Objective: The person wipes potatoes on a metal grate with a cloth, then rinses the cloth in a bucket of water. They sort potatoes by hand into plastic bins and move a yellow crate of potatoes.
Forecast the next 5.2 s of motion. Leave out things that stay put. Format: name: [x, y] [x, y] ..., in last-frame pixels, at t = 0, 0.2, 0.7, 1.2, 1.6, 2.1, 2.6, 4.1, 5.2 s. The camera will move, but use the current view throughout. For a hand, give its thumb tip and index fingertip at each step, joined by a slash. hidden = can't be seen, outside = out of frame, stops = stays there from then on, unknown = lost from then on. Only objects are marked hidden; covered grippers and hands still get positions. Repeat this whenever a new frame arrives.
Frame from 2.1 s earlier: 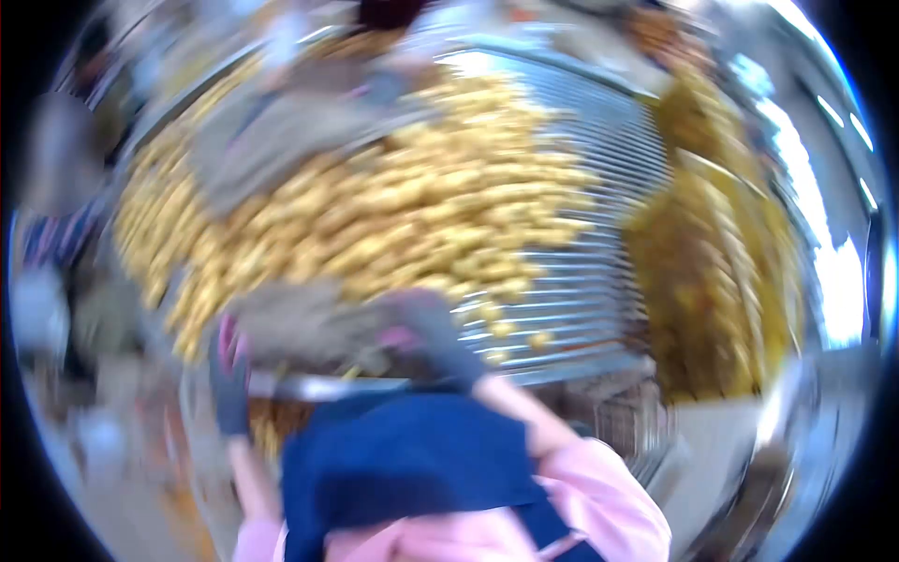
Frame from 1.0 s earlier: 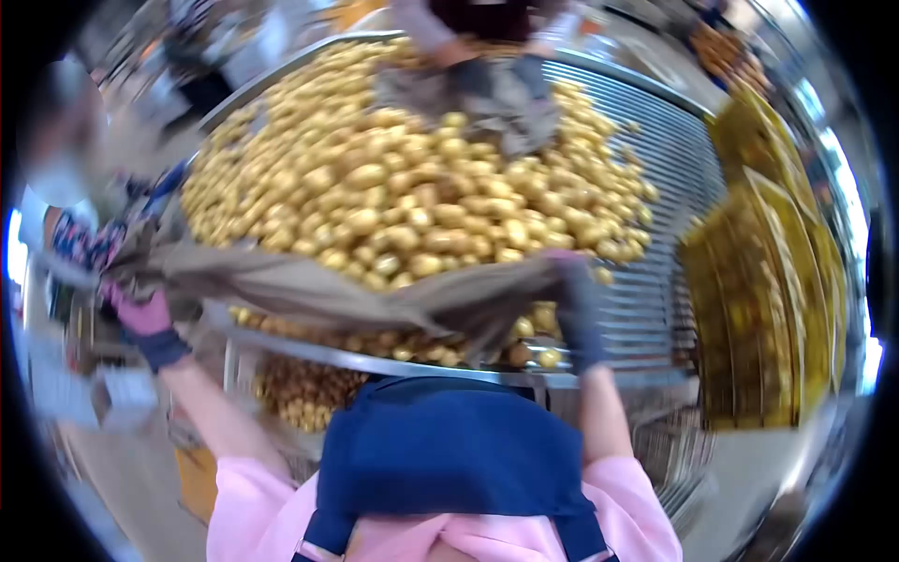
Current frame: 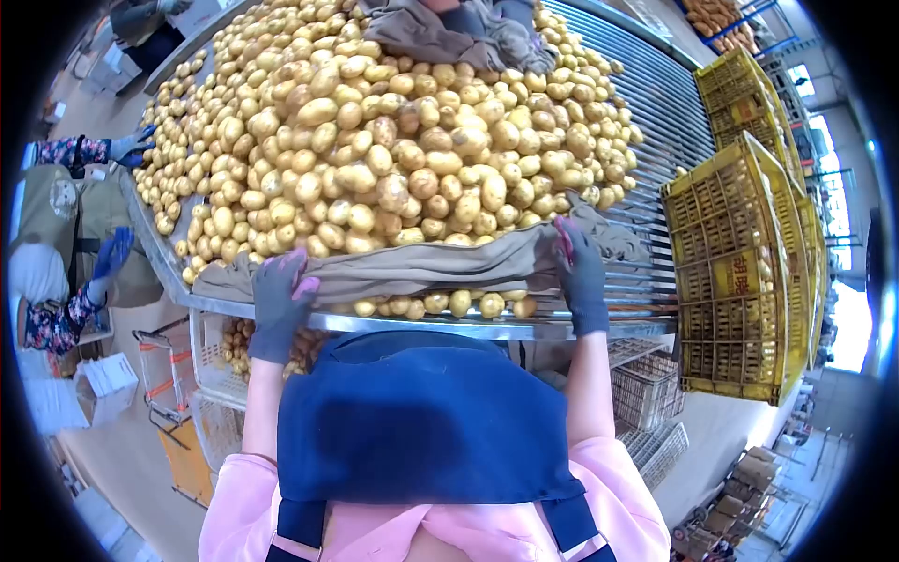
grey-brown cloth: [428, 267] [407, 267] [357, 198] [375, 143] [372, 120] [360, 99] [362, 84] [357, 156] [316, 87]
left hand: [317, 281]/[306, 257] [285, 277]/[277, 272] [127, 205]/[127, 197] [355, 143]/[333, 102] [344, 144]/[340, 107] [287, 123]/[286, 106] [287, 172]/[282, 153] [339, 179]/[320, 148] [289, 53]/[258, 46]
right hand: [559, 248]/[561, 220] [555, 222]/[552, 201] [688, 103]/[706, 97] [379, 145]/[382, 103] [378, 124]/[374, 94] [388, 47]/[390, 39] [570, 62]/[567, 53] [370, 177]/[361, 142] [315, 42]/[312, 19]

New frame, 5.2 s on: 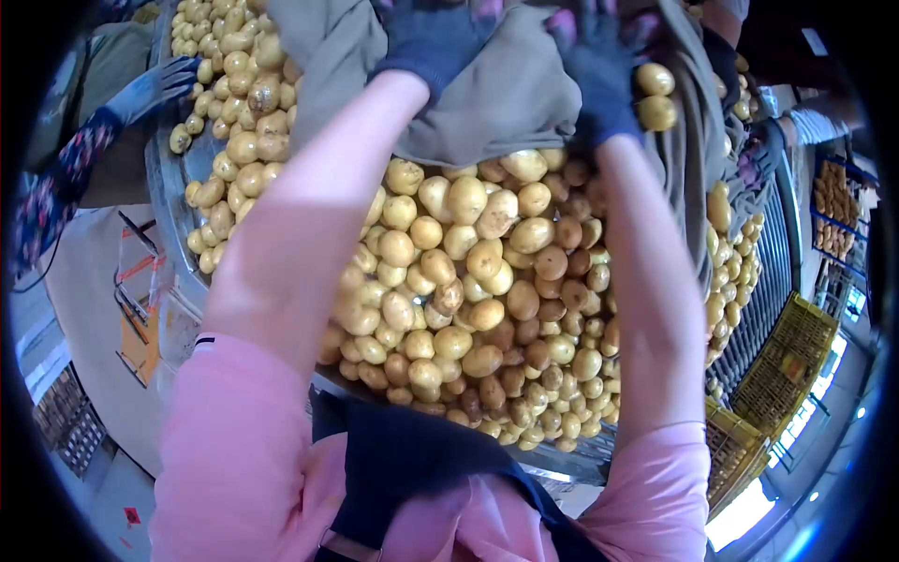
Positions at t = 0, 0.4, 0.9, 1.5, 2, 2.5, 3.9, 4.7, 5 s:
grey-brown cloth: [499, 84] [506, 130] [537, 128] [532, 338] [503, 271] [501, 260] [535, 202] [493, 302] [519, 259]
left hand: [497, 5]/outside [456, 191]/[441, 134] [410, 265]/[408, 220] [233, 557]/[223, 530] [450, 388]/[448, 366] [438, 360]/[446, 321] [312, 274]/[309, 234] [455, 427]/[479, 413] [500, 353]/[517, 314]
right hand: [551, 25]/outside [599, 281]/[602, 251] [673, 318]/[696, 297] [689, 522]/[707, 525] [547, 417]/[587, 401] [509, 380]/[543, 355] [666, 399]/[692, 394] [512, 445]/[544, 428] [561, 363]/[593, 353]

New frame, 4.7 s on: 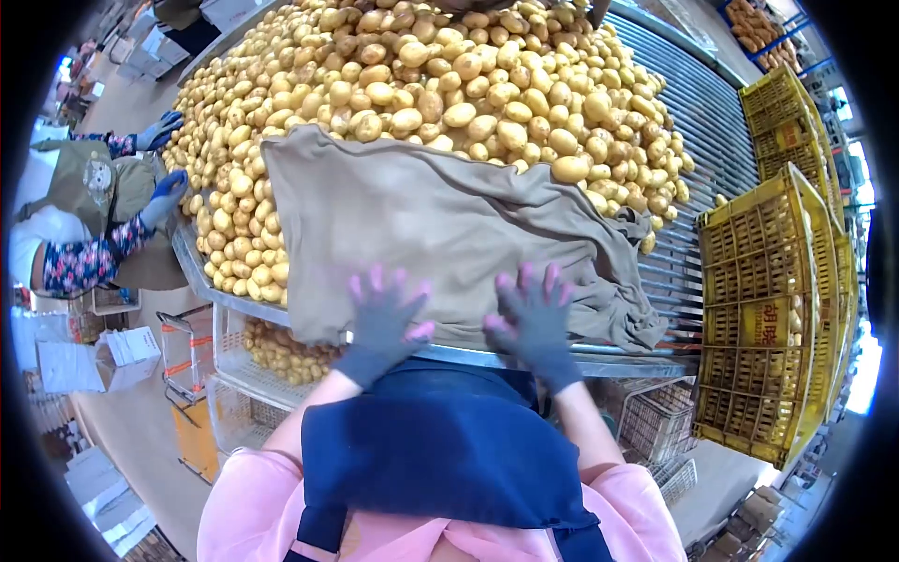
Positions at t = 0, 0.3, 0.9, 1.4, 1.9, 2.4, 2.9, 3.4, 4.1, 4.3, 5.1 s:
grey-brown cloth: [449, 246] [458, 209] [448, 177] [448, 177] [448, 177] [448, 177] [448, 177] [432, 196] [471, 213] [371, 175] [421, 147]
handful of small potatoes: hidden hidden hidden [481, 292] [425, 333] [318, 375] [265, 459] hidden hidden hidden hidden
left hand: [428, 327]/[428, 288] [434, 243]/[422, 201] [372, 284]/[374, 261] [384, 294]/[389, 276] [418, 312]/[441, 303] [285, 351]/[320, 333] [256, 470]/[258, 450] [287, 197]/[281, 171] [233, 241]/[251, 239] [114, 194]/[111, 188] [366, 66]/[353, 39]
right hand: [492, 320]/[506, 280] [484, 217]/[492, 184] [527, 266]/[520, 238] [476, 308]/[482, 274] [552, 286]/[561, 280] [334, 371]/[309, 342] [420, 210]/[410, 196] [538, 203]/[540, 185] [621, 93]/[626, 82] [537, 3]/outside [373, 57]/[377, 34]

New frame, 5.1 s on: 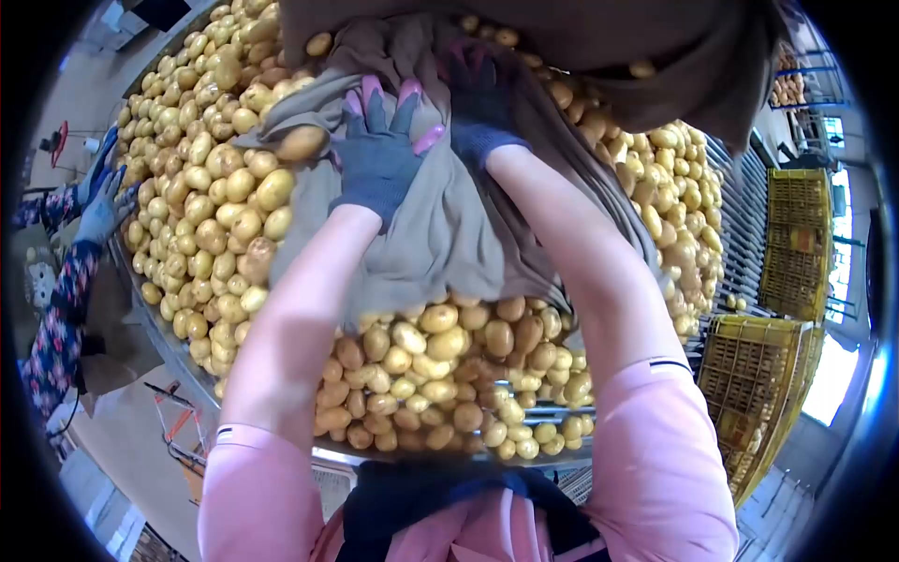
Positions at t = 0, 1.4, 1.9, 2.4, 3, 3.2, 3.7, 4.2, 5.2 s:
grey-brown cloth: [449, 197] hidden [682, 230] [516, 328] [489, 288] [498, 292] [522, 225] [529, 277] hidden

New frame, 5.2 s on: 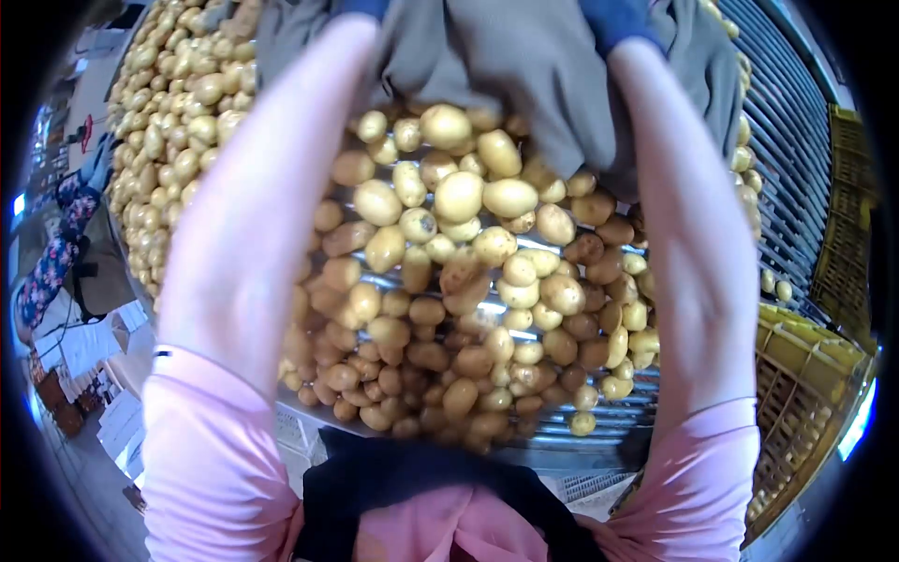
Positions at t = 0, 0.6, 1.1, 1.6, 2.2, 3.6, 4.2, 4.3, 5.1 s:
grey-brown cloth: hidden [448, 321] [349, 231] [297, 102] [371, 337] outside [552, 558] [555, 533] [531, 397]

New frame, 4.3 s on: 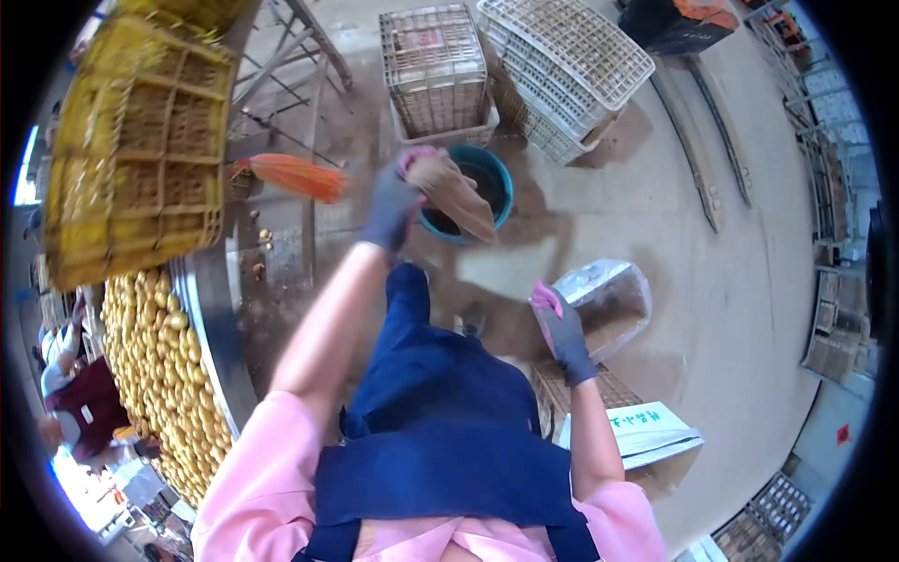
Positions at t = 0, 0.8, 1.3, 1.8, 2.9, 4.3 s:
grey-brown cloth: [452, 194] [459, 223] [468, 202] [471, 199] [455, 214] [473, 192]
left hand: [428, 184]/[437, 150] [452, 218]/[444, 209] [466, 204]/[462, 198] [452, 208]/[465, 212] [441, 205]/[453, 213] [443, 193]/[461, 186]
right hand: [540, 303]/[537, 285] [458, 222]/[461, 219] [472, 198]/[478, 202] [473, 187]/[478, 189] [456, 210]/[450, 202] [478, 186]/[457, 189]

